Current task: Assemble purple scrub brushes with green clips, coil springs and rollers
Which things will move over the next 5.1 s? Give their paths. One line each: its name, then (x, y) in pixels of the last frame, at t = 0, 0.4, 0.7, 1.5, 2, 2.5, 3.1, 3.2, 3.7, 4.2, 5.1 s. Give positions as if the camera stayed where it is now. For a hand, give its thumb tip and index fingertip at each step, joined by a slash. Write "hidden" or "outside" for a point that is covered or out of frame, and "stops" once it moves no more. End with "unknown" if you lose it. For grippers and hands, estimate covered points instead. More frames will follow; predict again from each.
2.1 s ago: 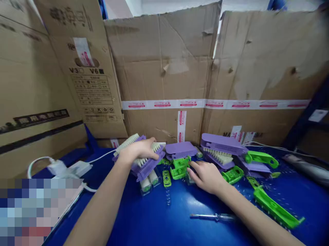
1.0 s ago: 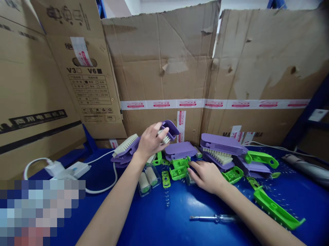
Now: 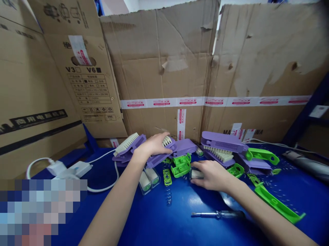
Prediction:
white roller in clear holder: (197, 176) (197, 167) (203, 162) (200, 165) (203, 162) (202, 164) (201, 168) (201, 168) (201, 169) stops
long green plastic handle piece: (180, 170) (180, 170) (180, 170) (180, 170) (180, 170) (180, 170) (180, 170) (180, 170) (180, 170) (179, 171) (189, 159)
right hand: (194, 180)/(193, 169) (193, 155)/(190, 162) (201, 151)/(194, 157) (198, 154)/(195, 158) (198, 159)/(200, 155) (200, 159)/(202, 159) (203, 159)/(205, 160) (203, 158)/(205, 160) (204, 158)/(207, 160) (188, 163)/(186, 160) (198, 152)/(195, 152)

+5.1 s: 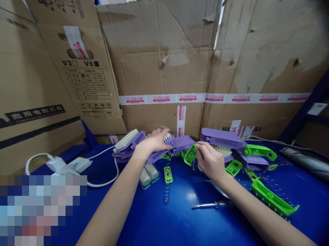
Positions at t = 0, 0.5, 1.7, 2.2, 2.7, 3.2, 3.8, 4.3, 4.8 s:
long green plastic handle piece: (189, 155) (188, 154) (209, 144) (221, 143) (223, 143) (219, 147) (218, 146) (217, 148) (217, 150)
left hand: (173, 148)/(171, 131) (177, 151)/(179, 151) (177, 146)/(187, 144) (178, 141)/(180, 138) stops
right hand: (197, 148)/(195, 149) (198, 148)/(194, 149) (205, 143)/(206, 142) (207, 145)/(206, 143) (208, 144)/(210, 147) (203, 147)/(206, 150) (202, 147)/(206, 152) (200, 149)/(205, 154) (200, 148)/(202, 152)

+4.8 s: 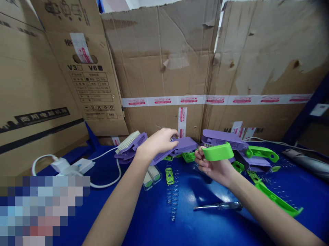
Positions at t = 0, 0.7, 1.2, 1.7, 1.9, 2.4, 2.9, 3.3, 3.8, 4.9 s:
long green plastic handle piece: (218, 152) (215, 157) (214, 156) (210, 157) (209, 157) (209, 158) (209, 158) (212, 157) (209, 158) (207, 159)
left hand: (178, 142)/(180, 139) (190, 151)/(194, 152) (193, 152)/(195, 155) (192, 152)/(194, 152) (193, 152)/(194, 154) (194, 153)/(193, 154) (195, 154)/(193, 154) (195, 153)/(193, 153) (194, 154)/(193, 155) (194, 155)/(191, 157)
right hand: (201, 150)/(204, 154) (200, 152)/(200, 152) (199, 151)/(199, 152) (197, 152)/(197, 151) (198, 153)/(198, 150) (197, 152)/(198, 152) (196, 154)/(196, 151) (198, 153)/(197, 152) (197, 153)/(196, 153) (195, 155)/(196, 157)

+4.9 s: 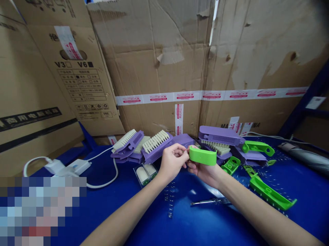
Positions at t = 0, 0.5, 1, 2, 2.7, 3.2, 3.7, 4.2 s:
purple scrub brush body: (156, 146) (156, 146) (156, 146) (156, 146) (168, 141) (172, 150) (174, 155) (175, 156)
long green plastic handle piece: (203, 156) (208, 153) (208, 153) (187, 147) (190, 150) (191, 151) (193, 153) (190, 152)
left hand: (190, 152)/(187, 154) (186, 148)/(184, 150) (182, 149)/(184, 151) (184, 153)/(185, 145) (171, 150)/(167, 130) (170, 154)/(172, 140) (172, 155)/(176, 144) (172, 157)/(177, 144)
right hand: (191, 152)/(192, 154) (195, 150)/(195, 150) (195, 150)/(196, 151) (194, 143)/(188, 141) (194, 142)/(192, 140) (192, 147)/(192, 138) (195, 146)/(191, 139) (190, 149)/(186, 140)

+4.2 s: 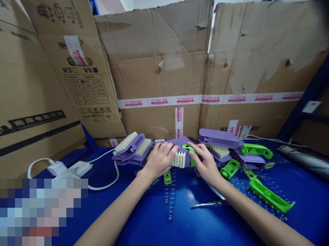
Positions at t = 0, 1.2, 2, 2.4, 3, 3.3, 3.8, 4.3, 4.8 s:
purple scrub brush body: (176, 158) (174, 153) (174, 149) (177, 151) (185, 143) (181, 142) (183, 150) (185, 155) (185, 155)
long green plastic handle piece: (190, 154) (189, 150) (187, 147) hidden hidden hidden hidden hidden hidden
left hand: (173, 159)/(178, 147) (173, 161)/(180, 142) (180, 160)/(179, 139) (179, 159)/(177, 141) (181, 158)/(172, 135) (179, 148)/(161, 129) (191, 162)/(176, 140) (174, 156)/(174, 151) (169, 160)/(171, 152)
right hand: (191, 151)/(187, 142) (189, 155)/(188, 139) (188, 155)/(187, 140) (184, 159)/(186, 140) (199, 142)/(201, 132) (196, 145)/(198, 134) (186, 167)/(192, 138) (188, 158)/(191, 138) (188, 158)/(195, 136)

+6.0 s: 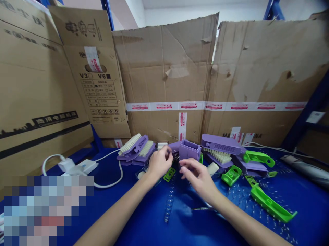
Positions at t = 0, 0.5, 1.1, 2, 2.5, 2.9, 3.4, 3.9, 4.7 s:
small green clip: (169, 174) (169, 164) (161, 152) (174, 155) (177, 155) (181, 156) (182, 158) (177, 160) (183, 164)
metal coil spring: (178, 160) (180, 168) (177, 176) (186, 166) (186, 163) (188, 163) (188, 167) (188, 173) (202, 161)
metal coil spring: (170, 202) (170, 202) (163, 183) (181, 188) stops
left hand: (171, 154)/(172, 152) (171, 170)/(173, 164) (159, 145)/(160, 144) (173, 154)/(172, 149) (177, 154)/(175, 151) (180, 157)/(180, 155) (184, 162)/(185, 159) (178, 152)/(179, 156) (185, 163)/(183, 164)
right hand: (184, 168)/(178, 164) (180, 174)/(183, 178) (184, 193)/(170, 169) (183, 170)/(180, 162) (185, 165)/(183, 162) (185, 165)/(182, 159) (186, 165)/(183, 158) (181, 192)/(179, 152) (188, 159)/(187, 158)

